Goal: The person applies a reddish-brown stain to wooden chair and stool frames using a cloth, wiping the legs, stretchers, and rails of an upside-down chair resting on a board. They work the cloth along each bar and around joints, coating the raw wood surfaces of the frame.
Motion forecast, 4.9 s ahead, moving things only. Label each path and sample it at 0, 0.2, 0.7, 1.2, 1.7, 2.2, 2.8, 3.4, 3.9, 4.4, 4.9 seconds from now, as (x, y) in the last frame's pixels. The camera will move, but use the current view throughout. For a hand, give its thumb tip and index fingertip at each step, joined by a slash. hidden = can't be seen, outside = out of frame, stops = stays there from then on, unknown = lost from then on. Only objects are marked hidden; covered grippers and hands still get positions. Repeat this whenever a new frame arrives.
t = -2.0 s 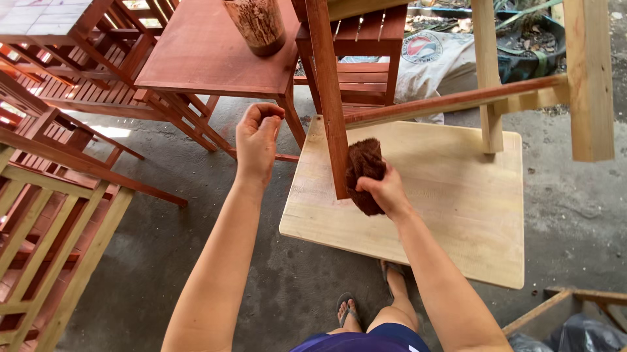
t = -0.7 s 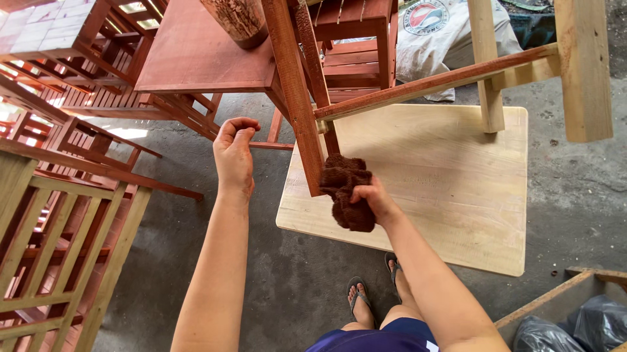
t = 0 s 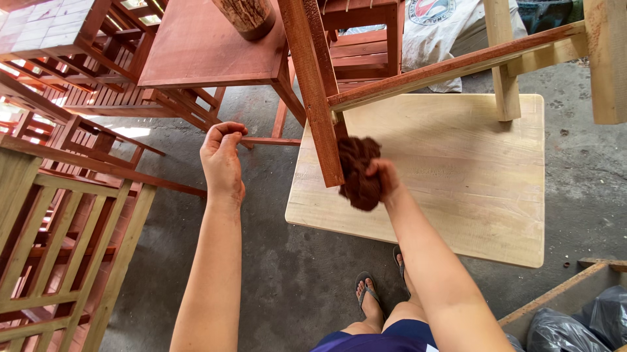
dark brown staining cloth: (359, 173) (361, 186) (345, 154) (379, 183) (347, 149) (340, 157) (363, 165) (349, 159) (352, 157) (353, 174) (349, 178)
left hand: (237, 132)/(241, 127) (236, 137)/(241, 131) (220, 147)/(223, 141) (224, 144)/(228, 138) (222, 152)/(224, 147) (227, 150)/(229, 146) (242, 137)/(245, 131) (234, 169)/(236, 164) (228, 174)/(230, 169) (233, 184)/(235, 179) (242, 181)/(245, 176)
right hand: (368, 170)/(347, 159) (372, 177)/(349, 161) (349, 135)/(312, 129) (386, 165)/(369, 161) (339, 129)/(338, 132) (334, 148)/(327, 143) (358, 160)/(352, 151) (344, 164)/(345, 152) (349, 134)/(354, 135) (337, 151)/(342, 159) (347, 176)/(349, 168)

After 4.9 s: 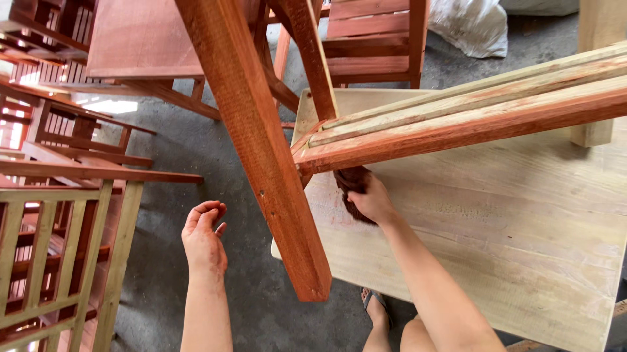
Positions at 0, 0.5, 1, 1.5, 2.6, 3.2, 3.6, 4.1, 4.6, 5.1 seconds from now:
dark brown staining cloth: (353, 190) (358, 176) (358, 204) (351, 172) (337, 153) (527, 101) (355, 134) outside (370, 134) (615, 84)
left hand: (212, 210)/(215, 204) (192, 226)/(193, 220) (211, 202)/(211, 196) (197, 222)/(196, 217) (206, 190)/(208, 184) (220, 164)/(218, 152) (279, 139)/(271, 122) (331, 130)/(321, 106) (344, 135)/(328, 108) (339, 134)/(324, 110)
right hand: (349, 188)/(353, 175) (347, 144)/(356, 134) (344, 211)/(350, 203) (331, 161)/(339, 167) (370, 128)/(351, 116) (559, 89)/(554, 82) (383, 111)/(363, 98) outside (408, 113)/(373, 93) outside

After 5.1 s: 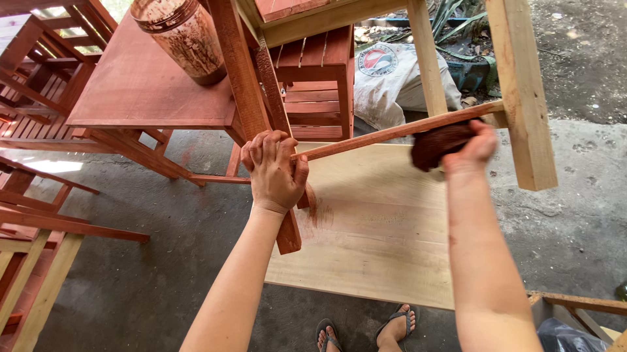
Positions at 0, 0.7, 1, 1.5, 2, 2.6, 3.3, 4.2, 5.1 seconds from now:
dark brown staining cloth: (441, 143) (324, 166) (356, 165) (451, 137) (306, 172) (466, 132) (307, 175) (399, 148) (448, 138)
right hand: (476, 119)/(467, 109) (307, 161)/(302, 156) (365, 153)/(357, 144) (460, 126)/(461, 117) (288, 197)/(292, 172) (447, 142)/(467, 123) (284, 193)/(296, 167) (408, 157)/(407, 124) (460, 139)/(454, 110)

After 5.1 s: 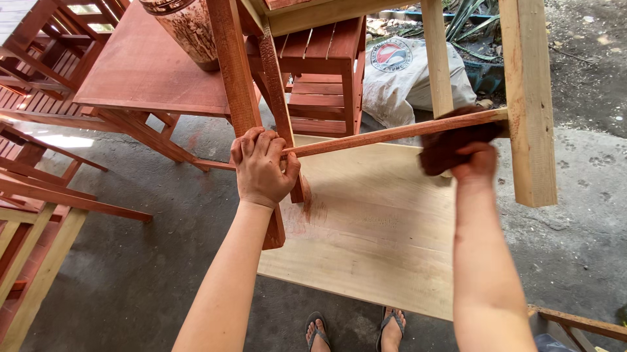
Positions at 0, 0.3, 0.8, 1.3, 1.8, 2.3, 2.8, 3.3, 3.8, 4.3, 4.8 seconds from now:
dark brown staining cloth: (454, 143) (453, 148) (453, 143) (474, 137) (472, 133) (450, 157) (408, 153) (310, 170) (439, 157) (359, 171) (392, 155)
left hand: (290, 154)/(284, 146) (291, 152)/(283, 145) (292, 152)/(283, 148) (292, 152)/(284, 150) (292, 152)/(285, 152) (292, 152)/(284, 149) (294, 159)/(286, 156) (294, 161)/(286, 156) (290, 158)/(283, 158) stops
right hand: (466, 145)/(463, 114) (453, 152)/(466, 122) (432, 149)/(462, 119) (456, 149)/(491, 117) (447, 142)/(486, 121) (428, 166)/(461, 138) (414, 161)/(419, 134) (312, 171)/(301, 152) (452, 149)/(445, 130) (343, 171)/(359, 160) (383, 160)/(400, 154)

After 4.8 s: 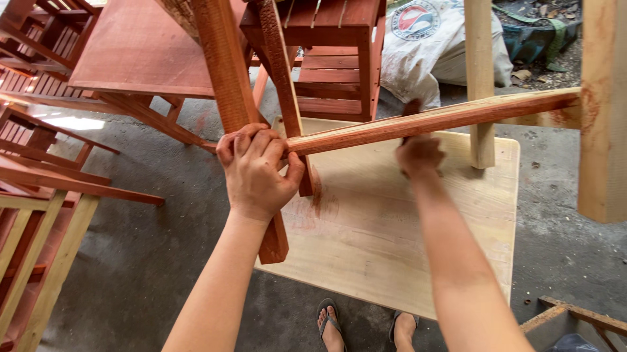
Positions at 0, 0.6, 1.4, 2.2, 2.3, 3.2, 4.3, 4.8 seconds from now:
dark brown staining cloth: (413, 137) (449, 133) (407, 130) (333, 131) (361, 125) (315, 132) (323, 148) (342, 147)
left hand: (291, 152)/(283, 149) (289, 151)/(280, 151) (286, 142)/(279, 141) (284, 120)/(275, 116) (283, 120)/(276, 116) (293, 121)/(281, 113) (303, 128)/(296, 125) (293, 135)/(275, 91)
right hand: (403, 143)/(422, 136) (491, 133)/(471, 106) (464, 131)/(430, 102) (360, 112)/(339, 99) (395, 103)/(373, 89) (328, 119)/(305, 105) (322, 128)/(308, 112) (359, 134)/(341, 123)

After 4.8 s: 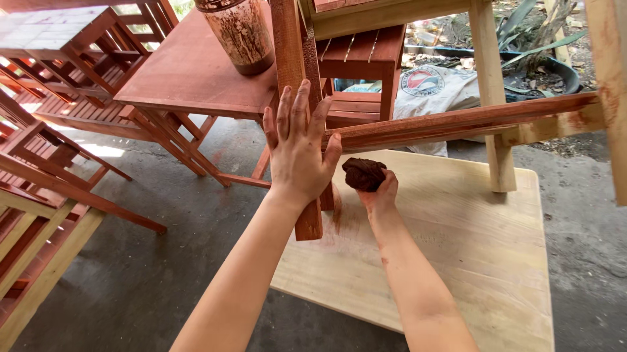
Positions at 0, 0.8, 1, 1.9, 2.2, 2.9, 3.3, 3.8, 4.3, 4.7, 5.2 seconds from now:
dark brown staining cloth: (363, 174) (352, 154) (366, 158) (404, 151) (499, 139) (431, 155) (472, 158) (468, 173) (493, 172) (454, 163) (472, 175)
left hand: (332, 137)/(322, 97) (342, 138)/(326, 101) (342, 133)/(327, 97) (346, 146)/(331, 113) (341, 147)/(327, 117) (337, 156)/(327, 126) (413, 147)/(408, 113) (454, 114)/(434, 89) (458, 120)/(435, 101) (460, 120)/(433, 100) (463, 125)/(434, 117)
right hand: (381, 163)/(364, 152) (357, 137)/(342, 125) (386, 147)/(366, 133) (434, 130)/(415, 117) (531, 125)/(518, 107) (461, 130)/(449, 125) (495, 135)/(497, 129) (486, 148)/(479, 142) (508, 173)/(510, 149) (465, 145)/(462, 134) (493, 160)/(485, 145)

